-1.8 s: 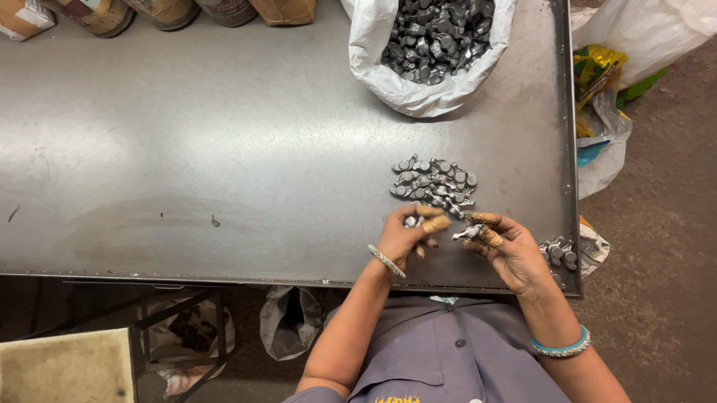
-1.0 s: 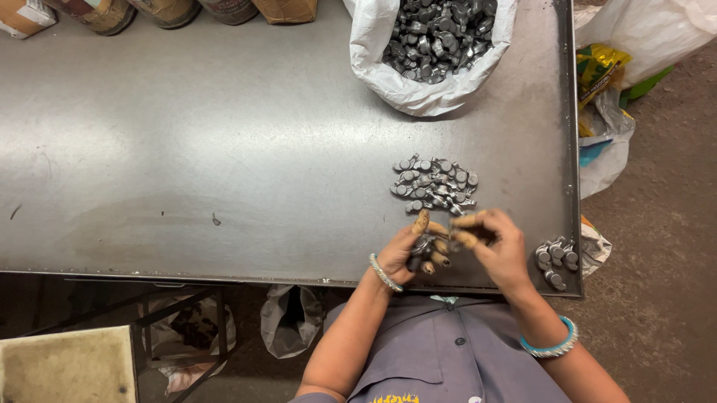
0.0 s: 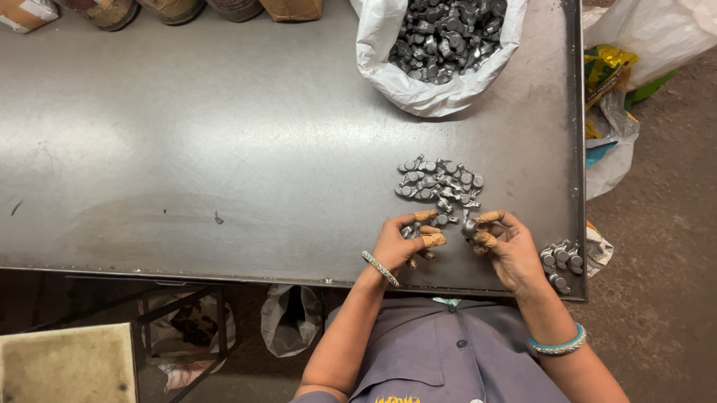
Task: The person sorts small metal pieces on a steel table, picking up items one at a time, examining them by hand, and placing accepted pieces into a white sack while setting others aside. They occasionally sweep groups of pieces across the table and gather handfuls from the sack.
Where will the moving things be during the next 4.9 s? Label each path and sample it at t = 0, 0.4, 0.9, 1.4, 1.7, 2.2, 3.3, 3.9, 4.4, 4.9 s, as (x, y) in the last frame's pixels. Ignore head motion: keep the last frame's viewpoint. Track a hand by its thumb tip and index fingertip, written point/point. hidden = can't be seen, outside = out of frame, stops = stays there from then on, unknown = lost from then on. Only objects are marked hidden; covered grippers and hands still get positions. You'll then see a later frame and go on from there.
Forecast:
handful of small metal pieces: (410, 232) (424, 253) (393, 242) (418, 250) (426, 255) (433, 44) hidden hidden hidden hidden
small metal piece: (469, 226) (451, 241) (406, 234) hidden hidden hidden hidden hidden hidden hidden
small metal piece: hidden hidden (444, 204) (466, 227) (445, 243) hidden hidden hidden hidden hidden
small metal piece: hidden hidden hidden hidden hidden hidden hidden (446, 200) (458, 230) hidden
left hand: (432, 239)/(434, 217) (426, 219)/(450, 229) (391, 209)/(413, 213) (425, 221)/(444, 226) (431, 225)/(450, 233) (394, 20)/(435, 19) (434, 228)/(439, 226) (425, 211)/(420, 196) (445, 225)/(450, 228) (418, 199)/(407, 176)
right hand: (479, 231)/(482, 218) (471, 233)/(464, 224) (455, 225)/(450, 211) (484, 223)/(477, 214) (462, 236)/(458, 226) (439, 226)/(438, 198) (465, 235)/(462, 221) (463, 203)/(460, 191) (471, 236)/(466, 221) (460, 215)/(460, 190)

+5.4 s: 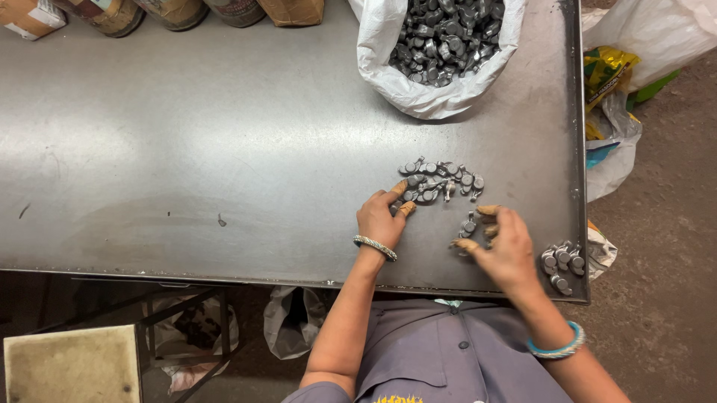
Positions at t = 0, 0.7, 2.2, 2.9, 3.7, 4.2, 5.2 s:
handful of small metal pieces: (400, 204) (418, 223) hidden hidden hidden hidden hidden
small metal piece: hidden hidden (444, 229) (459, 228) hidden hidden hidden
pile of small metal pieces: (441, 181) (441, 181) (441, 181) (441, 181) (420, 173) (434, 188) (438, 188)
left hand: (406, 208)/(400, 197) (435, 224)/(427, 206) (455, 31)/(443, 14) (440, 227)/(442, 226) (412, 204)/(385, 151) (433, 220)/(414, 172) (444, 213)/(452, 230)
right hand: (463, 241)/(482, 211) (479, 235)/(468, 221) (457, 238)/(461, 224) (470, 233)/(461, 223) (435, 192)/(424, 177) (446, 214)/(439, 200) (472, 215)/(465, 207)

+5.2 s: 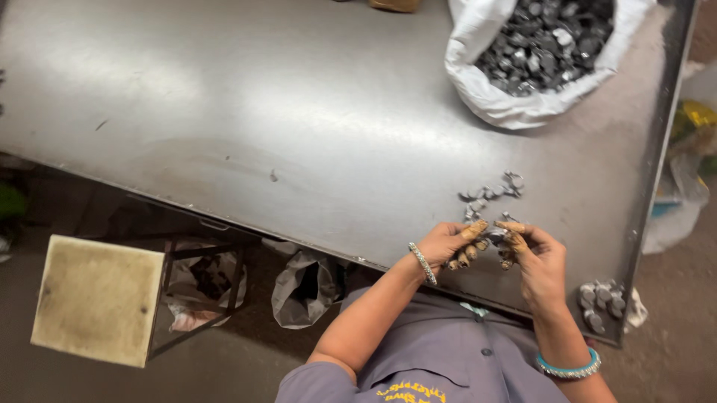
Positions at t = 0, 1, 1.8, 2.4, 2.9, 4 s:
small metal piece: hidden hidden (516, 235) (518, 250) (478, 235) hidden
handful of small metal pieces: hidden (446, 236) (452, 258) (448, 256) (435, 243) hidden
left hand: (482, 225)/(485, 243) (456, 241)/(458, 226) (460, 222)/(476, 243) (458, 224)/(477, 240) (438, 210)/(458, 227) outside
right hand: (510, 233)/(503, 224) (505, 248)/(523, 230) (509, 246)/(524, 219) (531, 249)/(521, 232) (473, 245)/(480, 224) (448, 244)/(461, 217)

